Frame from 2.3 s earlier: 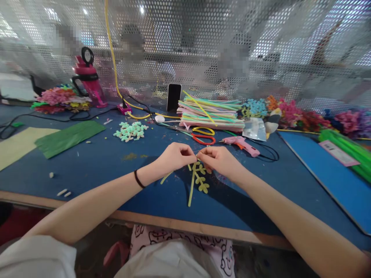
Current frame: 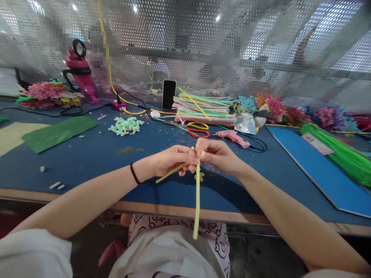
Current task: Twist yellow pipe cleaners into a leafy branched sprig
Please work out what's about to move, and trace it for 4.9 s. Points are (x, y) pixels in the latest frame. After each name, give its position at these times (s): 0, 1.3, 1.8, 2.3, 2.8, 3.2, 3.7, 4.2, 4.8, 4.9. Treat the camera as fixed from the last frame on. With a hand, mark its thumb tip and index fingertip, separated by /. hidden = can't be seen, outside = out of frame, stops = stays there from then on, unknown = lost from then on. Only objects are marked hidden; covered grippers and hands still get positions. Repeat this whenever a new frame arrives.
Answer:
yellow pipe cleaner sprig: (198, 167) (193, 161) stops
left hand: (200, 162)/(194, 164) (196, 144)/(192, 148) (196, 146)/(194, 152) (197, 151)/(193, 154) (192, 146)/(189, 148) (195, 145)/(192, 149) (200, 146)/(197, 153) (199, 151)/(195, 155) (190, 149)/(188, 152) (190, 147)/(187, 153)
right hand: (200, 157)/(199, 159) (194, 148)/(196, 153) (197, 148)/(204, 152) (195, 152)/(203, 156) (199, 146)/(196, 148) (197, 146)/(198, 149) (197, 145)/(196, 145) (201, 148)/(198, 151) (194, 148)/(199, 154) (197, 146)/(195, 150)

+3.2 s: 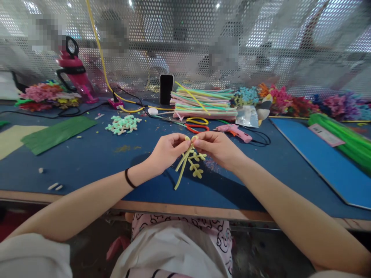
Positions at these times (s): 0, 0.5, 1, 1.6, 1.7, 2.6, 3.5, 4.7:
left hand: (192, 142)/(190, 145) (197, 142)/(194, 150) (196, 147)/(192, 152) (187, 145)/(185, 148) (187, 143)/(184, 149) (186, 139)/(181, 143) (190, 139)/(190, 139) (190, 138)/(187, 139)
right hand: (193, 142)/(195, 145) (194, 142)/(193, 141) (197, 144)/(195, 147) (191, 144)/(196, 151) (194, 142)/(192, 147) (185, 149)/(186, 153) (193, 141)/(192, 142) (191, 142)/(191, 136)

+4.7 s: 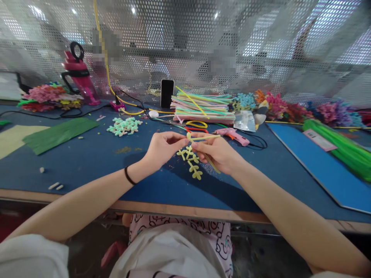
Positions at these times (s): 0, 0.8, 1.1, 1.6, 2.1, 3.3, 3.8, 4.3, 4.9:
left hand: (190, 140)/(187, 141) (193, 142)/(191, 141) (196, 145)/(195, 146) (195, 143)/(191, 144) (194, 152)/(190, 155) (193, 150)/(194, 148) (196, 151)/(194, 149) (200, 156)/(196, 156) (194, 145)/(191, 145)
right hand: (191, 144)/(191, 138) (193, 146)/(194, 155) (195, 141)/(192, 140) (195, 141)/(195, 144) (195, 150)/(196, 152) (194, 149)/(197, 153) (196, 145)/(197, 149) (193, 146)/(190, 147) (194, 146)/(195, 150)

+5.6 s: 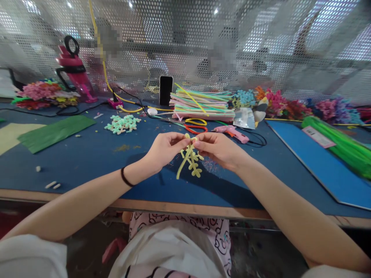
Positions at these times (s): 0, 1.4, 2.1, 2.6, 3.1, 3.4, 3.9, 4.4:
left hand: (194, 141)/(191, 143) (192, 156)/(193, 153) (196, 144)/(193, 145) (190, 137)/(188, 137) (192, 139)/(189, 136) (191, 147)/(197, 143) (191, 142)/(186, 141) (186, 147)/(194, 143)
right hand: (193, 146)/(195, 146) (192, 149)/(204, 154) (195, 141)/(202, 150) (188, 145)/(189, 149) (191, 141)/(195, 151) (194, 142)/(197, 153) (195, 142)/(194, 144) (193, 141)/(193, 147)

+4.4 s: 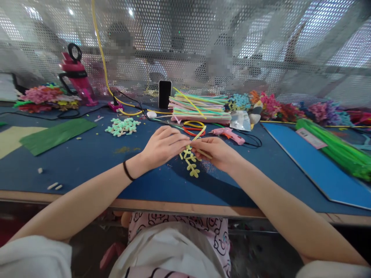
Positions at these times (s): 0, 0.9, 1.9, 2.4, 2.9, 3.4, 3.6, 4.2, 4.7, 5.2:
left hand: (184, 148)/(191, 144) (185, 147)/(188, 146) (186, 147)/(187, 145) (190, 147)/(186, 149) (183, 151)/(189, 148) (189, 141)/(188, 147) (188, 139)/(187, 144) (191, 143)/(187, 149) stops

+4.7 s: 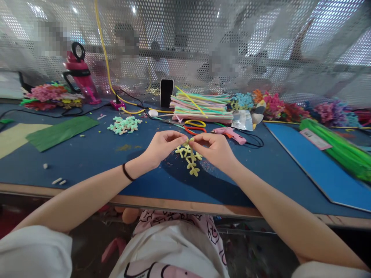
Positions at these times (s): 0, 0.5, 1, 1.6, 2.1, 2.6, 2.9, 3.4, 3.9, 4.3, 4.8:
left hand: (189, 138)/(187, 140) (189, 141)/(189, 142) (189, 139)/(187, 139) (188, 139)/(188, 139) (189, 140)/(187, 141) (190, 141)/(187, 140) (187, 144)/(187, 141) (184, 146)/(188, 143) (188, 143)/(184, 148) (187, 139)/(180, 149) (187, 133)/(186, 140)

